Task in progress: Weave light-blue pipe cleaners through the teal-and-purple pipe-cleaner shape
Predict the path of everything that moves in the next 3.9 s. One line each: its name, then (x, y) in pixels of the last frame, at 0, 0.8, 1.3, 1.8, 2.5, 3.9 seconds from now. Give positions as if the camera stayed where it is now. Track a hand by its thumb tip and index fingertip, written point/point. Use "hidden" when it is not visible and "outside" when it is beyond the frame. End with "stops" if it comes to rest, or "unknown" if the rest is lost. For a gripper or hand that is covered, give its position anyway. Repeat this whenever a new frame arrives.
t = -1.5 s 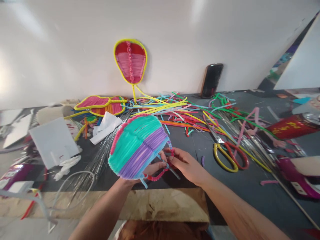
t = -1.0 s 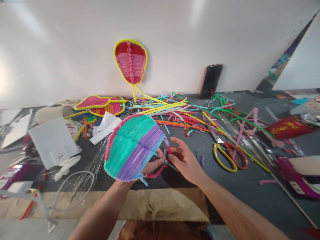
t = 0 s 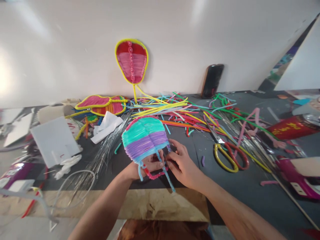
teal-and-purple woven pipe-cleaner shape: (146, 142) (136, 140) (136, 140) (148, 123) (154, 124) (181, 132)
left hand: (166, 168)/(163, 160) (162, 152)/(157, 148) (163, 150)/(156, 145) (162, 152)/(161, 151) (165, 151)/(167, 152) (166, 159)/(168, 164)
right hand: (169, 162)/(167, 162) (167, 160)/(164, 163) (166, 162)/(162, 158) (172, 149)/(173, 151) (167, 154)/(167, 154) (169, 160)/(170, 166)

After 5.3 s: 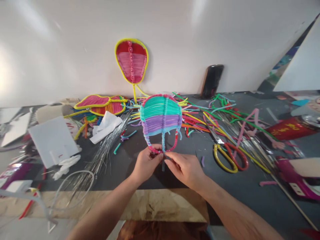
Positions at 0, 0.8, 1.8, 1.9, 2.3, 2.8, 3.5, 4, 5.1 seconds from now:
teal-and-purple woven pipe-cleaner shape: (162, 120) (157, 121) (168, 124) (169, 124) (165, 124) (182, 131) (182, 157) (181, 157) (170, 166)
scissors with yellow and red handles: (223, 145) (223, 145) (223, 145) (223, 145) (223, 145) (223, 145) (223, 145) (223, 149) (219, 193)
left hand: (165, 154)/(165, 150) (167, 154)/(164, 150) (168, 158)/(164, 154) (168, 158)/(164, 154) (162, 157)/(160, 151) (170, 163)/(168, 147) (158, 162)/(157, 155) (160, 156)/(160, 158) (153, 161)/(156, 161)
right hand: (168, 160)/(164, 157) (166, 156)/(166, 162) (184, 139)/(183, 142) (183, 140)/(183, 143) (193, 135)/(182, 142) (197, 147)/(190, 149) (212, 139)/(205, 134) (229, 159)/(226, 150) (228, 196)/(205, 182)

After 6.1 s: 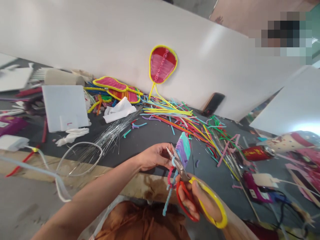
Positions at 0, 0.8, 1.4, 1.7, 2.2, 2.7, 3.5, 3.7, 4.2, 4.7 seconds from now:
teal-and-purple woven pipe-cleaner shape: (182, 153) (179, 152) (180, 150) (179, 151) (178, 150) (178, 146) (170, 133) (171, 133) (167, 124) (172, 128)
scissors with yellow and red handles: (188, 181) (211, 153) (212, 157) stops
left hand: (176, 167)/(176, 157) (172, 149)/(170, 147) (172, 149)/(170, 148) (175, 150)/(171, 150) (175, 148)/(171, 148) (167, 141)/(163, 136) (163, 134)/(160, 133) (163, 134)/(160, 133) (159, 129)/(156, 129) (161, 131)/(156, 134)
right hand: (192, 181)/(178, 181) (209, 159)/(213, 149) (186, 137)/(185, 128) (182, 137)/(179, 132) (181, 137)/(178, 132) (191, 134)/(187, 132) (178, 141)/(177, 136) (179, 139)/(176, 140) (184, 137)/(181, 133) (184, 138)/(179, 136)

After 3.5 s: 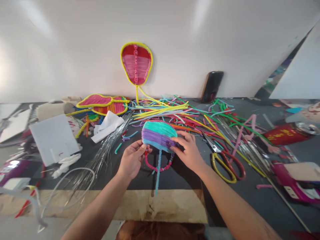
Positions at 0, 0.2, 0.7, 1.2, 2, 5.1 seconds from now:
teal-and-purple woven pipe-cleaner shape: (160, 139) (161, 139) (150, 133) (159, 135) (159, 135) (159, 149)
left hand: (148, 145)/(147, 143) (148, 145)/(148, 143) (139, 142)/(139, 142) (144, 143)/(142, 146) (143, 141)/(143, 147) outside
right hand: (172, 146)/(170, 140) (173, 143)/(170, 144) (177, 141)/(175, 134) (176, 142)/(172, 140) (173, 146)/(172, 139) (175, 150)/(175, 140)

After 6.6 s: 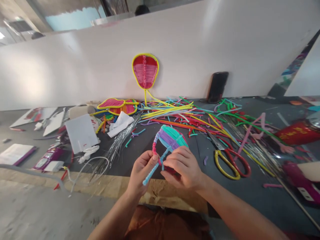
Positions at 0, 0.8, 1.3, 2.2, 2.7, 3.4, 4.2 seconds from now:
teal-and-purple woven pipe-cleaner shape: (169, 142) (162, 128) (156, 126) (153, 127) (147, 130) (146, 128) (152, 128)
left hand: (157, 156)/(158, 159) (159, 165)/(155, 160) (157, 163)/(153, 157) (160, 158)/(158, 149) (158, 156)/(158, 154) stops
right hand: (164, 171)/(163, 166) (166, 163)/(163, 161) (164, 168)/(161, 167) (165, 161)/(163, 162) (166, 160)/(163, 161) (167, 156)/(164, 151) (167, 159)/(162, 157)

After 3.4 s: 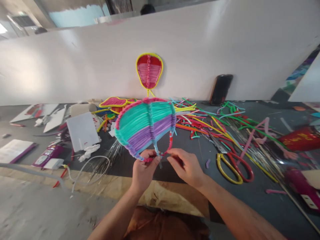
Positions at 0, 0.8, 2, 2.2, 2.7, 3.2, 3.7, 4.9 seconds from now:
teal-and-purple woven pipe-cleaner shape: (148, 129) (154, 128) (153, 126) (157, 127) (144, 125) (175, 155) stops
left hand: (160, 157)/(160, 155) (163, 156)/(162, 154) (165, 153)/(164, 152) (165, 153)/(165, 152) (156, 150)/(154, 145) (145, 173)/(144, 159) (141, 176)/(142, 176) (142, 179)/(143, 170)
right hand: (170, 158)/(167, 153) (169, 161)/(164, 158) (168, 155)/(168, 159) (167, 157)/(167, 160) (176, 144)/(176, 149) (199, 129)/(197, 132) (189, 135)/(189, 135) (194, 100)/(197, 99)

